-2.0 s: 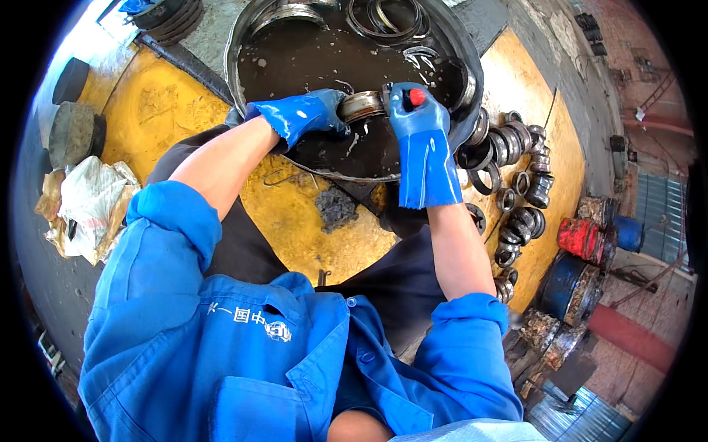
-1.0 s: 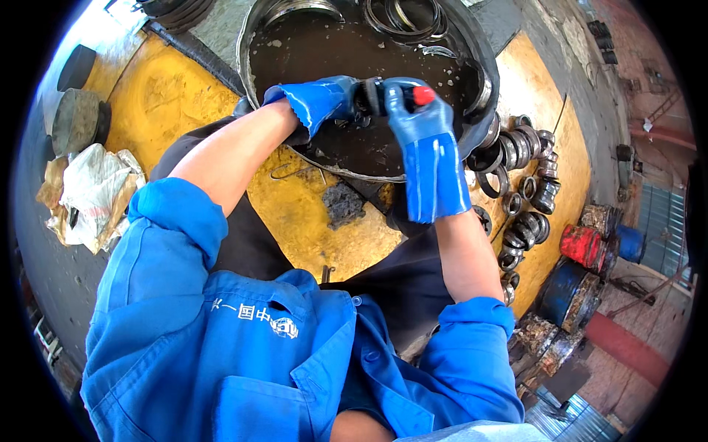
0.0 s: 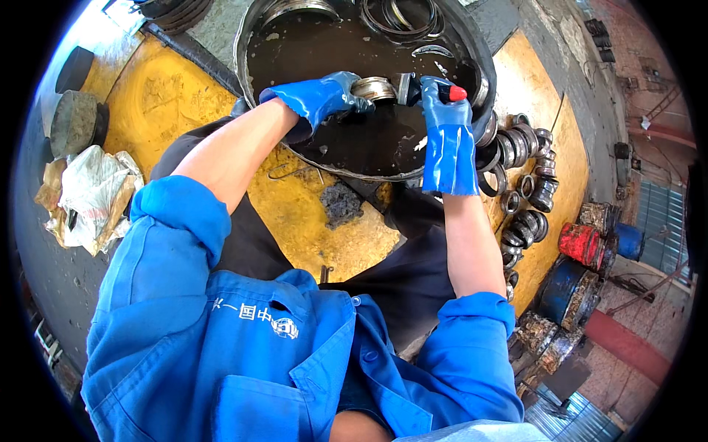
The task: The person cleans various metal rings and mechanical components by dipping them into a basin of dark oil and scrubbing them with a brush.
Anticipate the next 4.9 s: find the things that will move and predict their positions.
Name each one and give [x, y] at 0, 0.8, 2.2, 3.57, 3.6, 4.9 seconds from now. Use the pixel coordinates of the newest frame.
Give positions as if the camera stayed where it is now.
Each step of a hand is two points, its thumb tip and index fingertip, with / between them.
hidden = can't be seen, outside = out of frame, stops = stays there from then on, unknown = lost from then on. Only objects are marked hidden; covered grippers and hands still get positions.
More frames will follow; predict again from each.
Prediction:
curved steel half-ring bearing piece: [373, 90] [352, 82] [365, 86] [362, 88] [371, 89] [362, 83]
black brush with red-tipped handle: [424, 91] [352, 143] [361, 122] [356, 116] [366, 115] [374, 107]
left hand: [365, 110]/[362, 91] [348, 77]/[351, 85] [360, 77]/[365, 78] [370, 103]/[364, 79] [371, 105]/[366, 81] [364, 103]/[361, 87]
right hand: [425, 88]/[426, 86] [350, 140]/[349, 131] [373, 124]/[367, 115] [366, 129]/[366, 119] [370, 128]/[371, 118] [375, 117]/[373, 110]

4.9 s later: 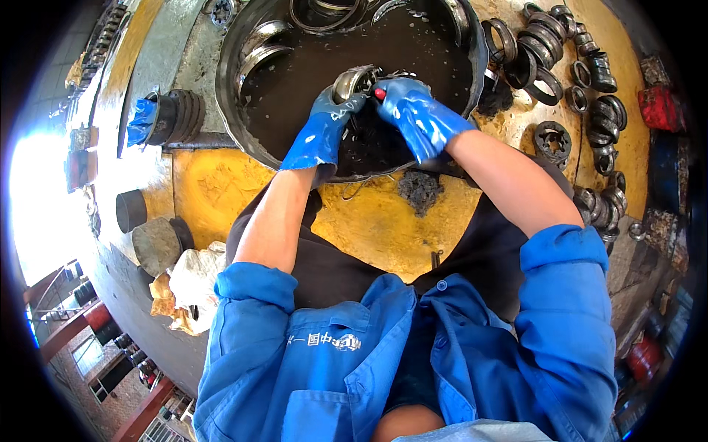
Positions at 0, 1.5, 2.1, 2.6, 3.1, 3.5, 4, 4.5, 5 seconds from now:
curved steel half-ring bearing piece: [351, 82] [350, 82] [363, 80] [348, 84] [368, 85] [357, 82] [352, 83] [366, 79] [365, 79]
black brush with red-tipped handle: [376, 95] [389, 84] [390, 109] [389, 86] [384, 111] [387, 89] [388, 89] [391, 92] [397, 88]
left hand: [365, 98]/[355, 84] [361, 94]/[343, 79] [373, 96]/[355, 82] [363, 102]/[331, 89] [367, 108]/[352, 87] [371, 101]/[340, 76] [357, 114]/[351, 104] [375, 102]/[351, 72] [376, 100]/[362, 82]
right hand: [383, 103]/[379, 97] [378, 97]/[379, 99] [386, 113]/[390, 104] [381, 97]/[386, 101] [378, 123]/[381, 117] [385, 100]/[388, 97] [378, 107]/[382, 110] [392, 100]/[394, 93] [379, 103]/[382, 103]

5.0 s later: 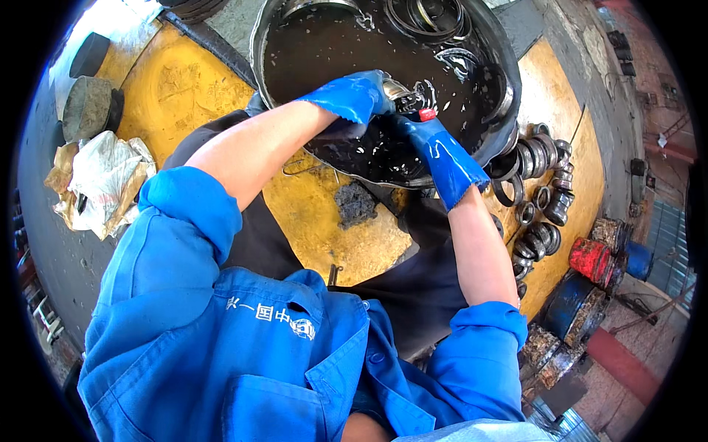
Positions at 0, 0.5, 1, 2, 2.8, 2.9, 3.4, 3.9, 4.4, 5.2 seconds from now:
curved steel half-ring bearing piece: [394, 90] [400, 100] [389, 82] [381, 76] [377, 74] [378, 74] [383, 76] [391, 78] [393, 85] [389, 73]
black brush with red-tipped handle: [413, 115] [404, 130] [418, 112] [403, 115] [408, 101] [408, 102] [416, 105] [426, 109] [407, 113] [427, 105]
left hand: [390, 113]/[387, 89] [393, 124]/[396, 84] [398, 99]/[379, 67] [397, 87]/[384, 72] [389, 80]/[374, 73] [389, 82]/[370, 71] [392, 86]/[370, 70] [401, 90]/[384, 72] [398, 100]/[391, 74] [383, 97]/[371, 81]
right hand: [390, 117]/[389, 117] [405, 134]/[406, 128] [409, 116]/[412, 122] [401, 113]/[394, 98] [394, 98]/[394, 90] [395, 99]/[394, 91] [404, 106]/[406, 114] [411, 112]/[405, 110] [399, 110]/[400, 102] [410, 109]/[406, 110]

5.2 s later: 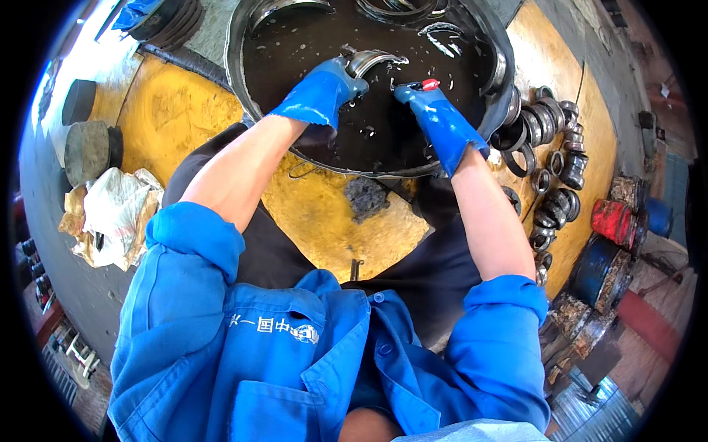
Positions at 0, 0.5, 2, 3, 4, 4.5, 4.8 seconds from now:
curved steel half-ring bearing piece: [368, 61] [369, 74] [375, 84] [379, 85] [373, 80] [373, 87] [369, 83]
black brush with red-tipped handle: [414, 86] [372, 108] [371, 115] [391, 101] [407, 90] [376, 112] [382, 100]
left hand: [367, 87]/[353, 72] [366, 92]/[355, 68] [364, 72]/[361, 75] [370, 68]/[361, 78] [374, 100]/[365, 77] [366, 111]/[359, 74] [372, 103]/[367, 83]
right hand: [396, 94]/[393, 95] [368, 113]/[369, 108] [376, 117]/[378, 110] [375, 107]/[376, 97] [382, 95]/[382, 101] [381, 121]/[379, 110] [377, 115]/[377, 104]

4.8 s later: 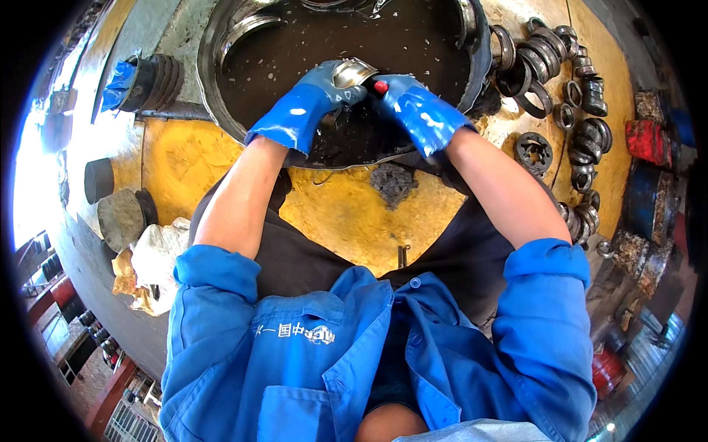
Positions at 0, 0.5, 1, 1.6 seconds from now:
curved steel half-ring bearing piece: [353, 73] [349, 91] [346, 98] [343, 92]
black brush with red-tipped handle: [372, 85] [409, 60] [376, 49] [363, 60]
left hand: [361, 91]/[352, 74] [332, 62]/[345, 70] [326, 69]/[332, 61] [323, 76]/[324, 54]
right hand: [372, 101]/[369, 90] [404, 50]/[415, 55] [376, 39]/[387, 51] [350, 55]/[361, 58]

